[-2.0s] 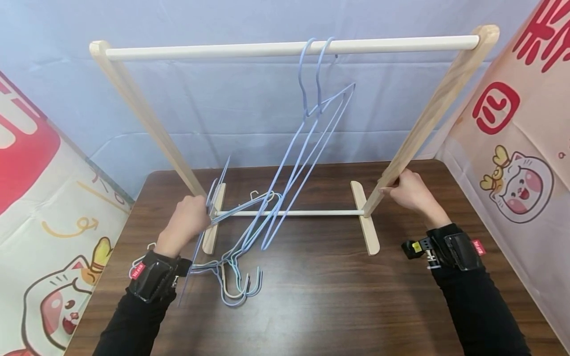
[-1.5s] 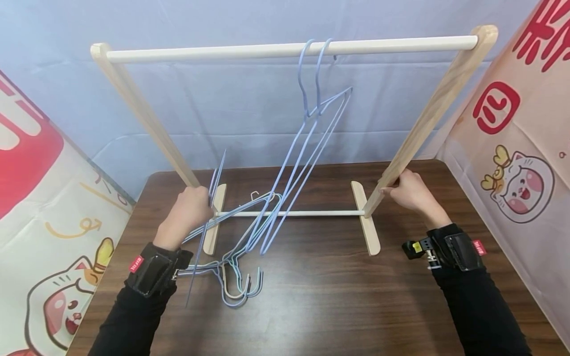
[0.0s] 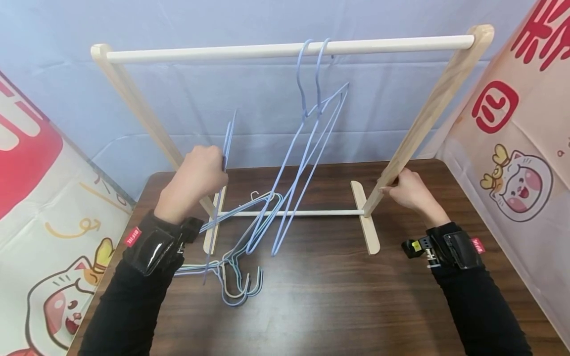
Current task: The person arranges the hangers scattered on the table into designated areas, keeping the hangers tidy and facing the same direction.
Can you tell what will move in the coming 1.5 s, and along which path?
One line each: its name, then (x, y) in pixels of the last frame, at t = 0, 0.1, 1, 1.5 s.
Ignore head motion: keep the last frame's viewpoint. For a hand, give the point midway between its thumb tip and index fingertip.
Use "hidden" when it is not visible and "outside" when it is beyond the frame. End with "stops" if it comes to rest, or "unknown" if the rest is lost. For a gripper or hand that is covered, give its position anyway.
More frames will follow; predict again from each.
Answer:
light blue wire hanger: (224, 178) (226, 174) (244, 152) (257, 142)
left hand: (223, 176) (226, 173) (242, 140) (255, 126)

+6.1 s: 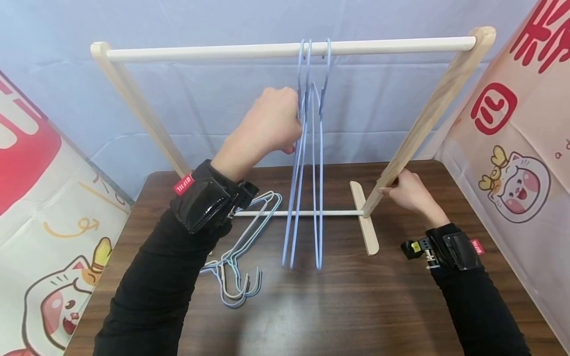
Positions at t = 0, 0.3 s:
left hand: (300, 128) (289, 134)

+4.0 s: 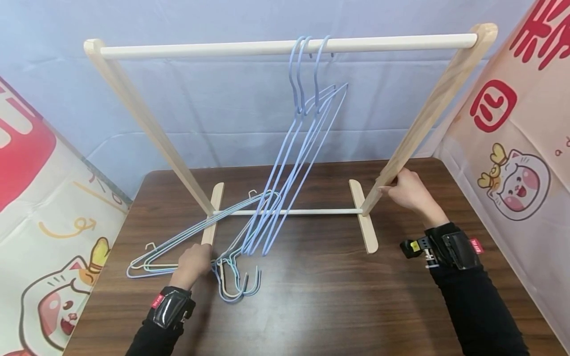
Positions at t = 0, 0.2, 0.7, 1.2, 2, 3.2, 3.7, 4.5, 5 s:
light blue wire hanger: (213, 237) (213, 236) (213, 236) (212, 234) (208, 233) (206, 225) (205, 227) (208, 216) (214, 202)
left hand: (212, 261) (213, 261) (213, 260) (213, 257) (211, 248) (207, 225) (205, 221) (205, 207) (211, 190)

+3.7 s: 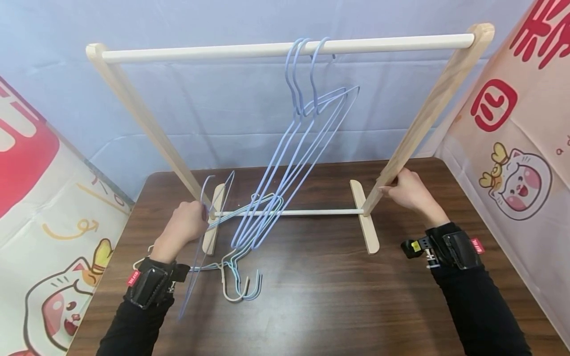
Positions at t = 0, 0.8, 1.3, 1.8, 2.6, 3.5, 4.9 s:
light blue wire hanger: (206, 227) (208, 217) (214, 203) (224, 186) (238, 171) (249, 162) (260, 151)
left hand: (206, 222) (206, 208) (211, 191) (222, 173) (236, 158) (247, 149) (258, 139)

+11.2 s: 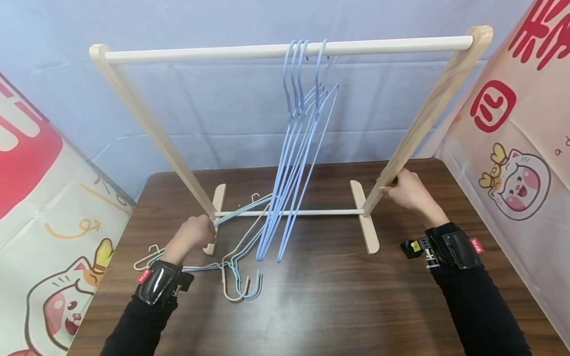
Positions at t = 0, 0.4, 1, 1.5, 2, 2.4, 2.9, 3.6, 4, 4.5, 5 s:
left hand: (220, 240) (219, 259) (222, 260) (222, 260) (223, 258) (223, 255) (223, 251) (225, 247) (225, 243) (224, 237) (217, 232)

